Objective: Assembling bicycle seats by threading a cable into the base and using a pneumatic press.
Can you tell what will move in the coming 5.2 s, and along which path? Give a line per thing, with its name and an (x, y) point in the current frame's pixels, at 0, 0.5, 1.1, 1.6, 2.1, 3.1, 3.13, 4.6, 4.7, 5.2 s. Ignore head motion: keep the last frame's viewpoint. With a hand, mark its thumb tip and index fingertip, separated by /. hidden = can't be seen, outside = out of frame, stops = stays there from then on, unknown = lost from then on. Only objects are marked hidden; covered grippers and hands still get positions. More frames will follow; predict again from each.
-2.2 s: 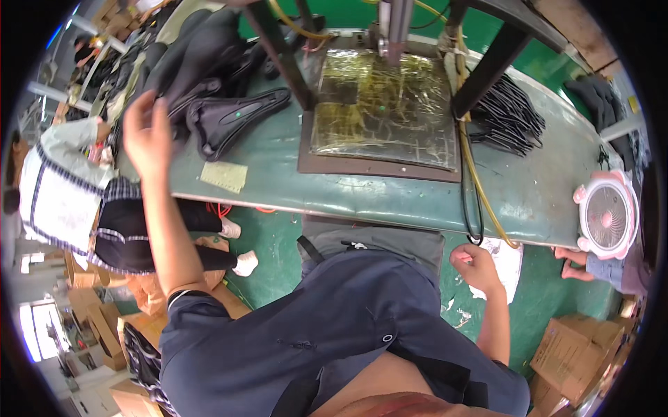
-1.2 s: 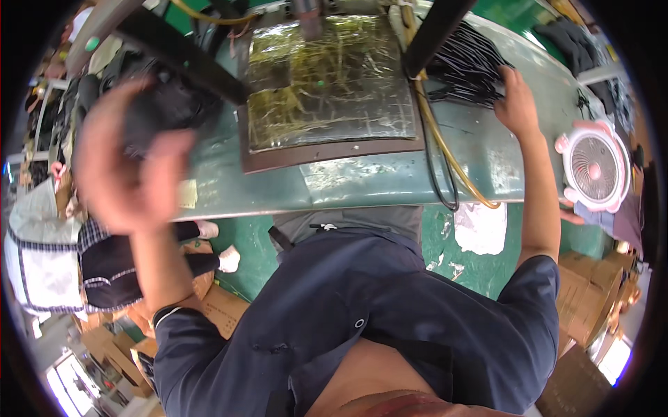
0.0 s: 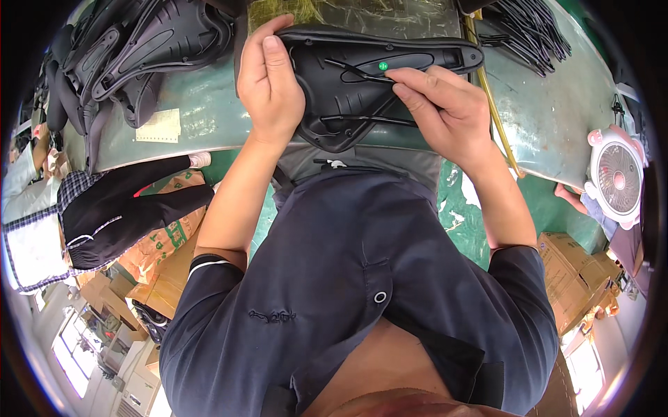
black bicycle saddle: (353, 78) (354, 78) (355, 79) (350, 80) (355, 82) (346, 1) (345, 0) hidden hidden hidden
black metal saddle rail: (391, 99) (387, 96) (400, 94) (363, 93) (371, 77) outside outside hidden hidden hidden
black bicycle saddle: (172, 44) (172, 44) (172, 44) (172, 44) (172, 44) (172, 44) (172, 44) (214, 109) (317, 88) (346, 67)
left hand: (277, 36)/(283, 19) (265, 36)/(287, 23) (267, 34)/(289, 22) (267, 34)/(290, 23) (320, 58)/(304, 20) outside outside (191, 124)/(177, 109) (267, 92)/(257, 69) (303, 47)/(280, 21)
right hand: (395, 89)/(391, 74) (393, 88)/(386, 74) (402, 89)/(399, 72) (372, 82)/(367, 73) (360, 55)/(350, 38) outside outside (536, 34)/(534, 28) (553, 34)/(550, 28) (534, 126)/(543, 115)

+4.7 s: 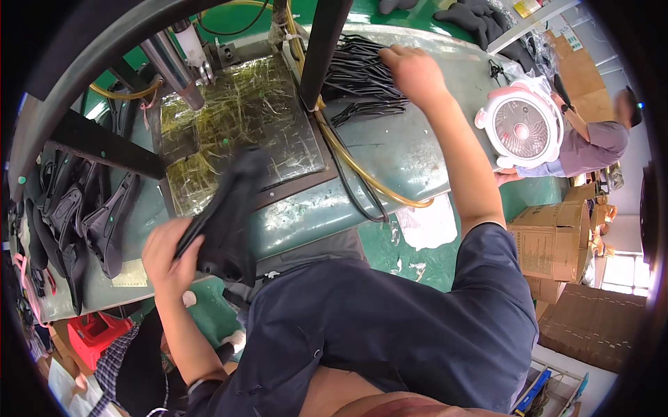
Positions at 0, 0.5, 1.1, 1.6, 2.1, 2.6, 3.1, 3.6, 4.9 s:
black bicycle saddle: (228, 224) (243, 199) (249, 206) (252, 210) (250, 211) (244, 212) (226, 170) (219, 133) hidden
black metal saddle rail: hidden (391, 133) (321, 193) (272, 214) (257, 219) (248, 211) (223, 151) (215, 112) hidden
black bicycle saddle: (110, 224) (110, 224) (110, 224) (110, 224) (110, 224) (110, 224) (110, 224) (110, 224) (132, 207)
left hand: (197, 237)/(185, 222) (209, 196)/(188, 181) (203, 185)/(196, 172) (185, 189)/(197, 173) (189, 185)/(203, 172) (185, 183)/(199, 170) (228, 184)/(208, 176) (209, 136)/(201, 145) (136, 217)/(124, 187)
right hand: (392, 66)/(388, 63) (414, 156)/(420, 141) (332, 204)/(320, 166) (275, 207)/(261, 199) (261, 207)/(252, 204) (244, 195)/(233, 193) (239, 170)/(242, 141) (223, 133)/(234, 104) (374, 94)/(372, 69)

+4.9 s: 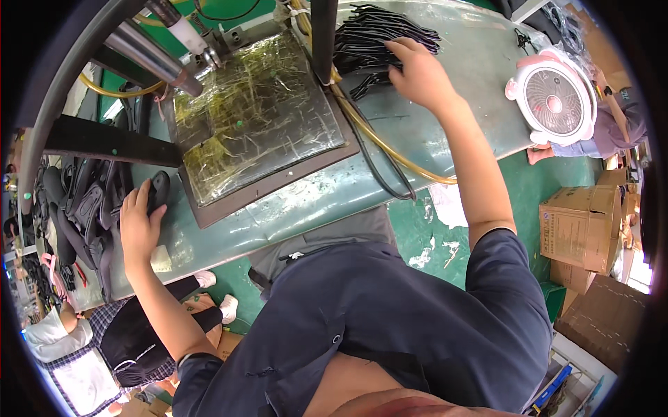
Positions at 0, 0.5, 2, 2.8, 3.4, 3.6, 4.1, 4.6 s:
black bicycle saddle: (152, 198) (250, 184) (264, 201) (237, 143) (233, 136) (235, 139) (425, 28) hidden
black metal saddle rail: hidden (425, 62) (274, 206) (230, 117) (230, 111) (232, 116) hidden hidden
left hand: (158, 207)/(144, 180) (242, 188)/(224, 158) (202, 179)/(214, 169) (230, 141)/(220, 146) (223, 127)/(198, 123) (216, 137)/(197, 129) (146, 178)/(144, 174) (136, 119)/(124, 116)
right hand: (390, 66)/(384, 40) (432, 84)/(433, 50) (279, 193)/(262, 187) (250, 141)/(251, 108) (233, 123)/(255, 76) (272, 125)/(269, 85) (399, 70)/(409, 62) (410, 82)/(400, 53)

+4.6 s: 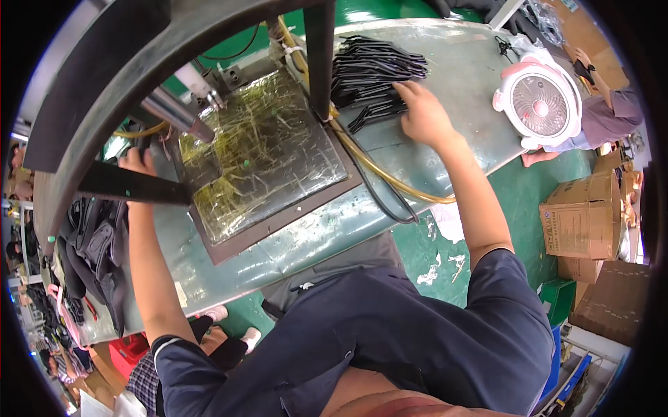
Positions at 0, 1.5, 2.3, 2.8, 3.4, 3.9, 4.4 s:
black bicycle saddle: (136, 154) (271, 221) (274, 228) (275, 231) (268, 231) (256, 175) (247, 160)
black metal saddle rail: hidden (327, 205) (280, 236) (278, 238) (275, 233) (248, 152) (242, 139)
left hand: (146, 150)/(134, 146) (244, 203)/(226, 196) (206, 216)/(220, 201) (209, 218)/(222, 203) (222, 214)/(223, 203) (253, 180)/(237, 182) (242, 161)/(221, 159)
right hand: (410, 108)/(398, 80) (338, 198)/(323, 184) (288, 223)/(272, 221) (287, 224)/(271, 224) (275, 225)/(266, 222) (270, 175)/(264, 145) (245, 155)/(263, 112)

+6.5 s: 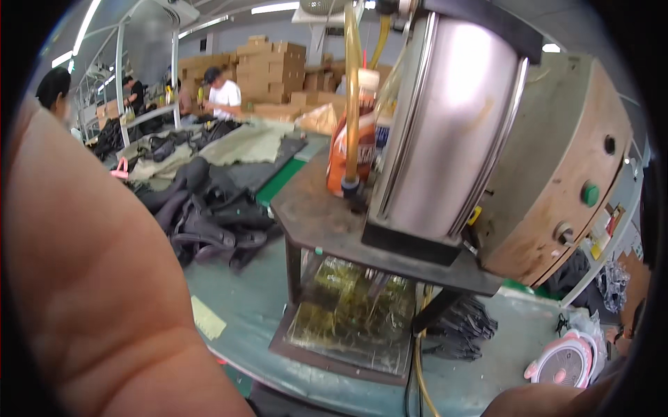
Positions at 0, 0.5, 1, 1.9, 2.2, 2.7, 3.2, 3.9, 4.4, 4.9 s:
black bicycle saddle: hidden hidden (232, 218) (312, 368) (351, 371) (351, 371) (350, 372) (348, 376) (344, 374) (358, 340)
black metal saddle rail: hidden hidden hidden (484, 381) (407, 380) (369, 383) (367, 385) (355, 386) (348, 377) (363, 327)

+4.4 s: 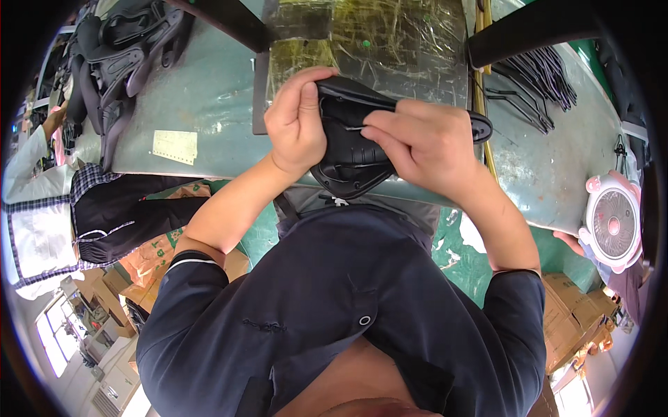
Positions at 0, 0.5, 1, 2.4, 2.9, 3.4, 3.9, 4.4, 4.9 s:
black bicycle saddle: (360, 136) (367, 74) (374, 40) hidden hidden hidden hidden hidden hidden
black metal saddle rail: (367, 144) (372, 51) (378, 11) hidden hidden hidden hidden hidden hidden
black bicycle saddle: hidden hidden hidden (141, 42) (347, 124) (373, 124) (367, 129) (368, 127) (380, 90)
black metal saddle rail: hidden hidden hidden (514, 103) (529, 121) (427, 158) (396, 152) (377, 132) (391, 62)
left hand: (309, 81)/(325, 73) (351, 87)/(334, 82) (359, 44)/(345, 43) (134, 72)/(139, 38) (336, 118)/(351, 73) (344, 94)/(333, 66) (298, 75)/(318, 65) (310, 75)/(326, 65) (363, 94)/(340, 73)
right hand: (374, 131)/(376, 123) (383, 91)/(418, 49) (384, 46)/(414, 15) (533, 132)/(545, 104) (540, 150)/(556, 125) (431, 162)/(434, 131) (401, 143)/(397, 128) (382, 124)/(381, 111) (388, 96)/(420, 49)

